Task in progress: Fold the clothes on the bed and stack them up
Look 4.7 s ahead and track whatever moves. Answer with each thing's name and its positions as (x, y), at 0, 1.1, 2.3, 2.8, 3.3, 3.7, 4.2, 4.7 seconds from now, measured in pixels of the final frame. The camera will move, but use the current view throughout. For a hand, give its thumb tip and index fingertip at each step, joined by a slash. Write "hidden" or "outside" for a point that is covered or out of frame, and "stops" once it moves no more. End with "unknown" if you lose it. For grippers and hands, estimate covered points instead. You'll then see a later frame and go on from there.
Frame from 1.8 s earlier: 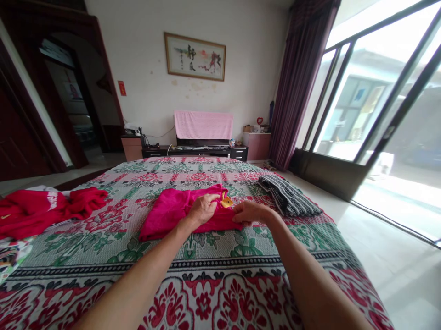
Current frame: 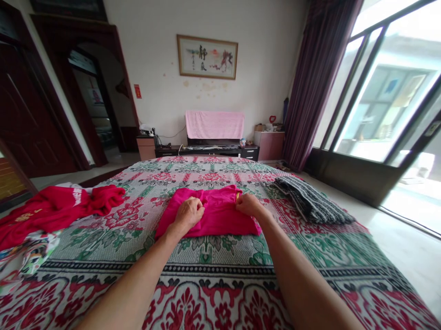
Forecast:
magenta shirt with yellow trim: (210, 212) (207, 214) (206, 215) (206, 215) (205, 215) (202, 215) (209, 212) (204, 210)
left hand: (201, 206)/(201, 210) (197, 205)/(203, 205) (199, 205)/(200, 206) (199, 206)/(198, 205) (197, 203)/(198, 208) (176, 198)/(173, 206) (169, 223)/(152, 226) (159, 223)/(155, 226)
right hand: (241, 206)/(238, 208) (211, 203)/(207, 203) (210, 203)/(207, 203) (209, 204)/(203, 204) (208, 205)/(202, 206) (203, 204)/(196, 203) (182, 198)/(177, 197) unknown

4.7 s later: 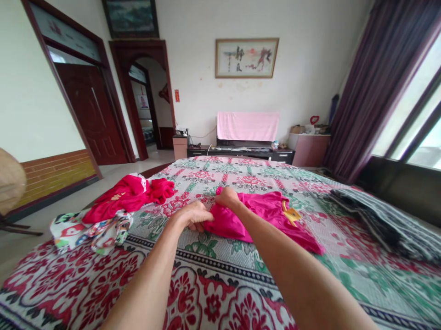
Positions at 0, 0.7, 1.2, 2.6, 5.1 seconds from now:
left hand: (212, 221)/(207, 222) (264, 217)/(261, 216) (283, 221)/(278, 221) (258, 222)/(246, 206) (228, 205)/(225, 209)

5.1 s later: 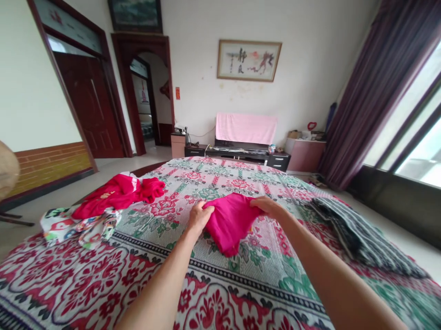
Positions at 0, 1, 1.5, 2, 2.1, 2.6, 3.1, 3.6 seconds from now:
left hand: (212, 208)/(209, 211) (211, 216)/(217, 212) (211, 222)/(216, 213) (207, 212)/(209, 205) (207, 212)/(208, 205) (206, 217)/(200, 219) (207, 210)/(200, 211) (205, 203)/(198, 195)

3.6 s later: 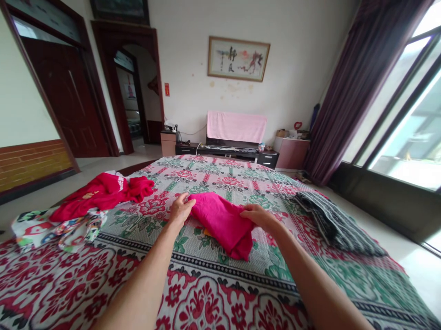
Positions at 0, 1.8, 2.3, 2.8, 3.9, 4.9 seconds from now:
magenta shirt with yellow trim: (222, 222) (357, 231) (368, 227) (356, 225) (351, 216) (340, 214)
left hand: (196, 200)/(189, 192) (304, 206)/(307, 195) (331, 210)/(311, 192) (298, 217)/(297, 208) (253, 212)/(258, 211) (249, 213)/(254, 211)
right hand: (241, 217)/(240, 218) (345, 222)/(335, 203) (369, 222)/(362, 208) (326, 209)/(316, 202) (336, 184)/(338, 177) (349, 233)/(333, 214)

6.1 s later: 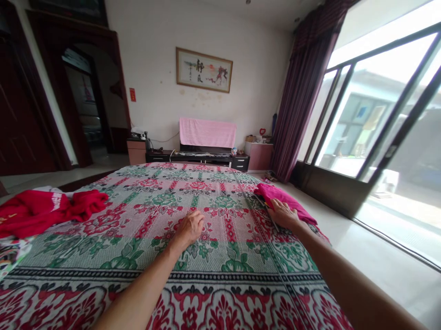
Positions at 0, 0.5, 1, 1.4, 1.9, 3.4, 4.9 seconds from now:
red shirt with printed lettering: (48, 208) (48, 208) (48, 208) (48, 208) (75, 205) (159, 223) (159, 225)
left hand: (201, 220)/(205, 223) (183, 225)/(186, 227) (124, 231)/(126, 226) (50, 209)/(55, 199) (46, 206)/(37, 212) (159, 221)/(158, 224) (165, 217)/(165, 210)
right hand: (268, 207)/(269, 201) (244, 208)/(239, 201) (200, 216)/(196, 215) (201, 218)/(196, 218) (202, 218)/(197, 218) (177, 232)/(167, 225) (177, 214)/(176, 217)

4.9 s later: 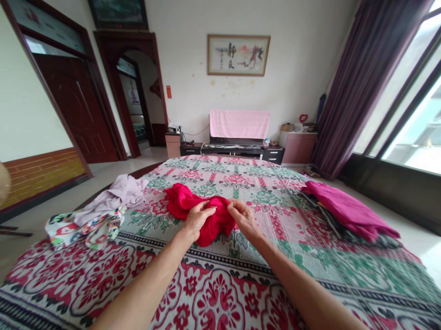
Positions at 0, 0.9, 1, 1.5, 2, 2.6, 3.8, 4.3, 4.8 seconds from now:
red shirt with printed lettering: (201, 213) (203, 213) (203, 212) (203, 213) (197, 213) (215, 205) stops
left hand: (218, 208)/(215, 202) (212, 205)/(210, 212) (212, 205)/(210, 212) (212, 205)/(211, 210) (184, 193)/(183, 195) (179, 189)/(180, 194) (174, 196)/(171, 194) (182, 208)/(183, 202) (181, 211)/(184, 209)
right hand: (229, 207)/(227, 209) (246, 196)/(243, 204) (258, 190)/(257, 196) (357, 184)/(336, 176) (223, 228)/(218, 221) (270, 195)/(269, 193) (271, 197)/(276, 190) (233, 222)/(229, 220) (241, 220)/(235, 221)

